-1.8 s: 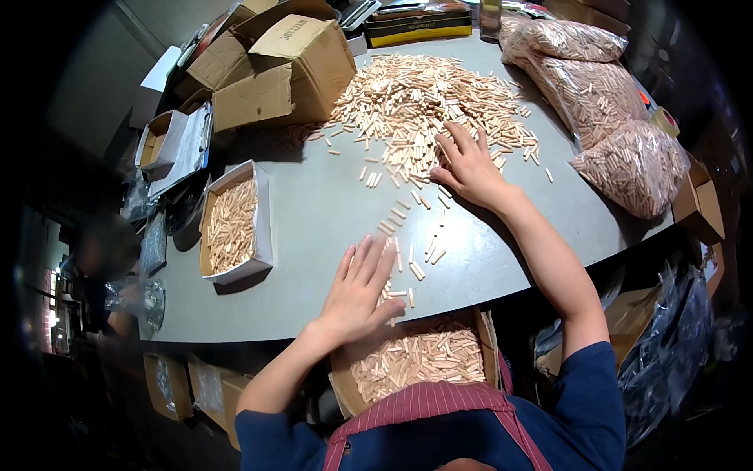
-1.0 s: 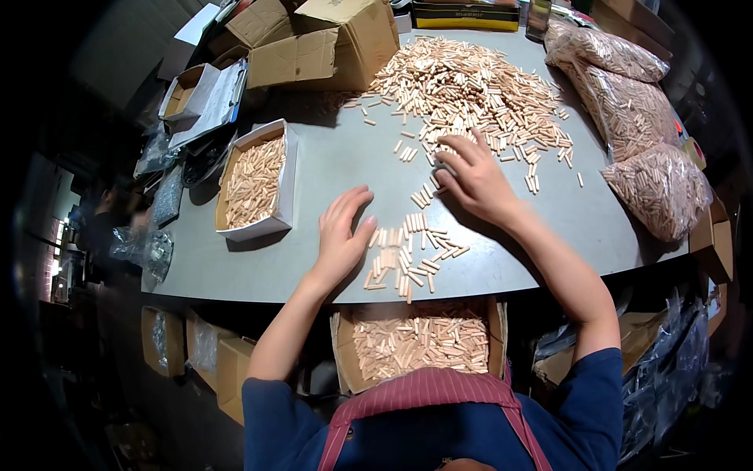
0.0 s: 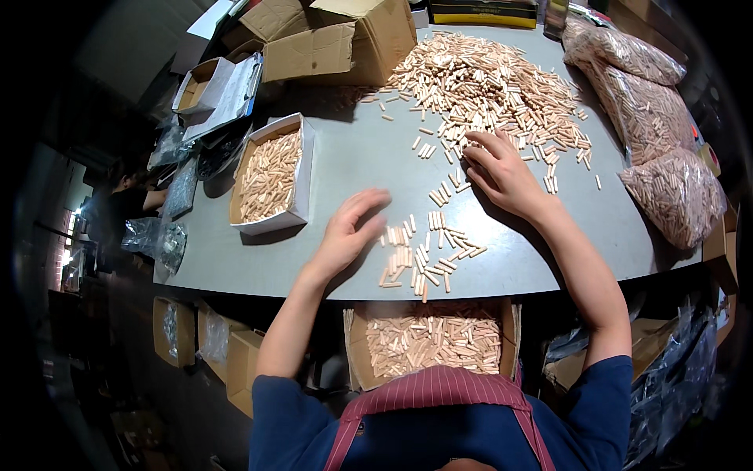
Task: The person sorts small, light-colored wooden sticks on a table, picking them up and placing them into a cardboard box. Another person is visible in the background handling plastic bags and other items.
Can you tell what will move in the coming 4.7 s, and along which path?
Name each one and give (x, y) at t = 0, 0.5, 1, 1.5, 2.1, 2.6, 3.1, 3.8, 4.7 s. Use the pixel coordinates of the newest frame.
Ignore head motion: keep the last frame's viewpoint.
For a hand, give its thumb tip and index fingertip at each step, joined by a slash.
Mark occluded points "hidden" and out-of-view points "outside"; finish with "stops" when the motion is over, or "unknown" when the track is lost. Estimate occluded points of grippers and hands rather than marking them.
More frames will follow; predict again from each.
bunch of small wooden sticks: (426, 253) (426, 253) (426, 255) (444, 249) (451, 251) (452, 248) hidden hidden hidden
bunch of small wooden sticks: hidden hidden hidden hidden hidden hidden hidden (471, 145) (418, 212)
left hand: (382, 223)/(387, 200) (371, 233)/(382, 205) (398, 278)/(395, 231) (372, 253)/(383, 221) (455, 231)/(476, 225) (448, 195)/(473, 193) (445, 326)/(464, 330) (478, 194)/(469, 117) (430, 271)/(398, 203)
right hand: (471, 170)/(466, 152) (476, 169)/(470, 150) (471, 175)/(466, 153) (469, 175)/(463, 150) (466, 174)/(464, 146) (467, 168)/(466, 153) (476, 156)/(473, 153) (486, 138)/(507, 110) (431, 237)/(424, 187)

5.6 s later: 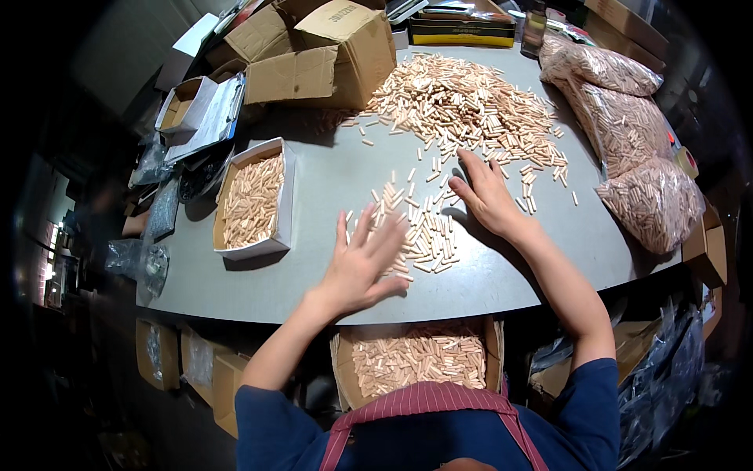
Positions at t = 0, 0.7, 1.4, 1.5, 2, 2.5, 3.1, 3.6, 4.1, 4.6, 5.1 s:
bunch of small wooden sticks: (416, 233) (407, 236) (414, 246) (413, 247) (414, 247) (409, 244) (410, 256) (418, 261) stops
left hand: (403, 287)/(399, 221) (403, 287)/(405, 233) (384, 259)/(389, 225) (378, 255)/(382, 222) (385, 252)/(384, 215) (354, 189)/(353, 165) (363, 237)/(387, 215) outside/(251, 468) outside (404, 280)/(401, 271) (415, 280)/(411, 265)
right hand: (450, 183)/(460, 152) (425, 246)/(421, 195) (437, 211)/(439, 169) (440, 206)/(443, 165) (439, 205)/(445, 160) (445, 191)/(456, 151) (444, 199)/(449, 159) (448, 199)/(451, 177) (460, 184)/(454, 178) (454, 187)/(453, 176) (453, 190)/(456, 174)

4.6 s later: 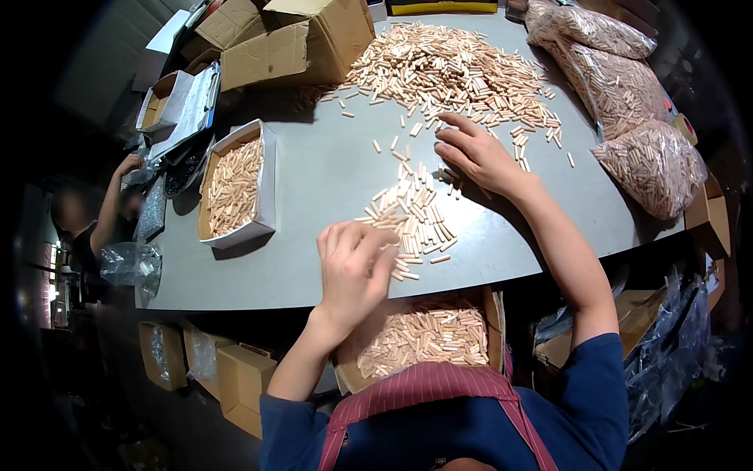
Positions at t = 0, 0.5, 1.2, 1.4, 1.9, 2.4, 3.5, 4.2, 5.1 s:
left hand: (394, 252)/(389, 243) (406, 252)/(401, 237) (394, 210)/(384, 204) (415, 177)/(407, 170) (420, 178)/(416, 176) (416, 185)/(414, 182) (411, 200)/(407, 200) (378, 148)/(379, 154) (372, 144)/(378, 129)
right hand: (441, 152)/(440, 141) (440, 155)/(443, 139) (414, 213)/(402, 197) (423, 185)/(418, 185) (427, 189)/(435, 192) (425, 194)/(431, 198) (423, 212)/(428, 204) (426, 183)/(426, 186) (444, 145)/(414, 153)

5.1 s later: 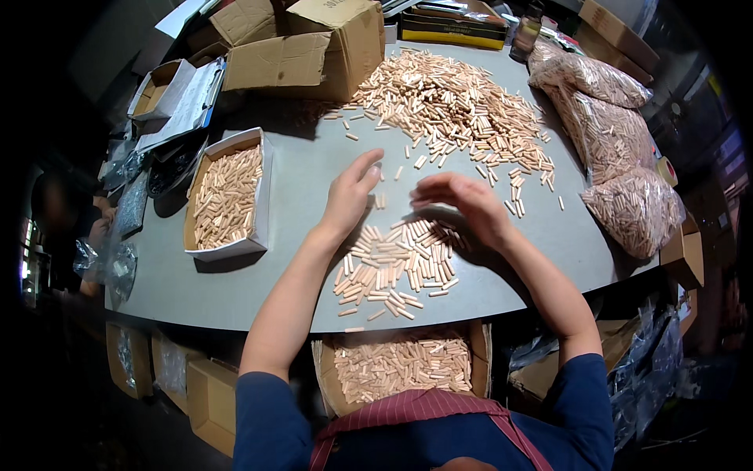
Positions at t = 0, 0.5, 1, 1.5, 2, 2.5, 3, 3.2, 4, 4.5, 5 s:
left hand: (375, 170)/(381, 155) (401, 192)/(415, 189) (413, 222)/(412, 189) (381, 176)/(392, 175) (355, 231)/(371, 219) (324, 304)/(326, 272) (305, 309)/(314, 290) (330, 316)/(335, 284) (352, 328)/(377, 310) (394, 332)/(414, 314) (315, 202)/(308, 177)
right hand: (455, 183)/(420, 186) (469, 157)/(452, 175) (457, 168)/(447, 180) (457, 167)/(448, 179) (454, 170)/(445, 180) (460, 168)/(449, 173) (458, 169)/(448, 176) (456, 170)/(446, 175) (453, 175)/(445, 178) (451, 177)/(442, 179) (449, 174)/(441, 173)

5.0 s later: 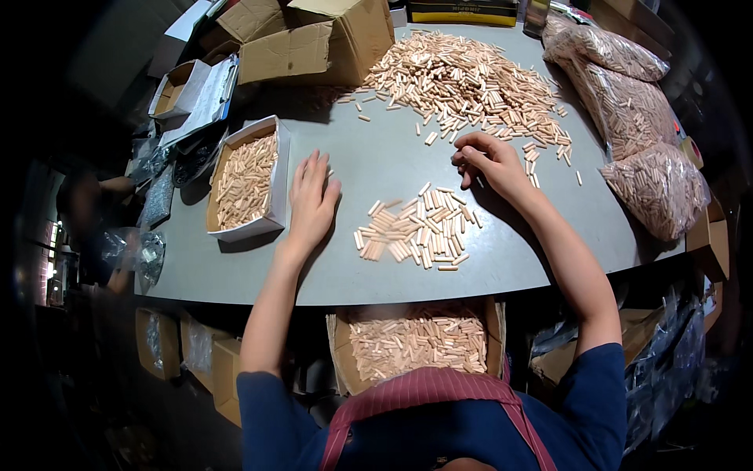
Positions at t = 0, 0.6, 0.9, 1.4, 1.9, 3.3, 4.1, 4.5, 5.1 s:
bunch of small wooden sticks: (419, 227) (426, 228) (424, 230) (424, 230) (435, 234) (435, 229) (443, 232) (441, 235) (439, 242)
left hand: (332, 181)/(326, 157) (357, 254)/(371, 230) (366, 260)/(363, 223) (346, 233)/(359, 209) (367, 315)/(385, 291) (401, 289)/(393, 276) (423, 226)/(425, 185) (397, 249)/(409, 209) (353, 245)/(364, 220)

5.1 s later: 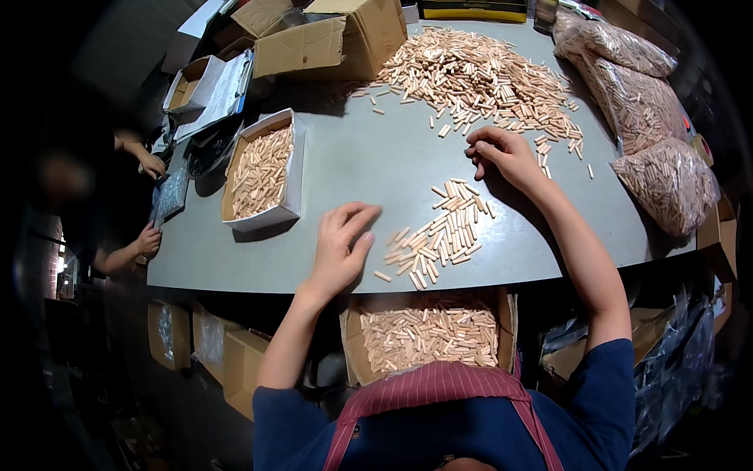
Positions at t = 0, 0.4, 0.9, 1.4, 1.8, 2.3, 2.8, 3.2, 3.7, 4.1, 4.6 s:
bunch of small wooden sticks: (445, 235) (445, 235) (445, 235) (445, 235) (445, 235) (445, 235) (445, 235) (445, 235) (461, 219) (456, 226) (447, 232)
single small wooden stick: hidden hidden hidden hidden (413, 260) (263, 206) hidden hidden hidden hidden hidden
left hand: (365, 235)/(376, 211) (368, 259)/(390, 251) (376, 258)/(382, 238) (404, 280)/(409, 259) (403, 267)/(408, 257) (270, 177)/(277, 176) (374, 242)/(378, 237) (402, 307)/(417, 305) (447, 280)/(464, 230) (434, 311)/(442, 248) (366, 249)/(377, 219)

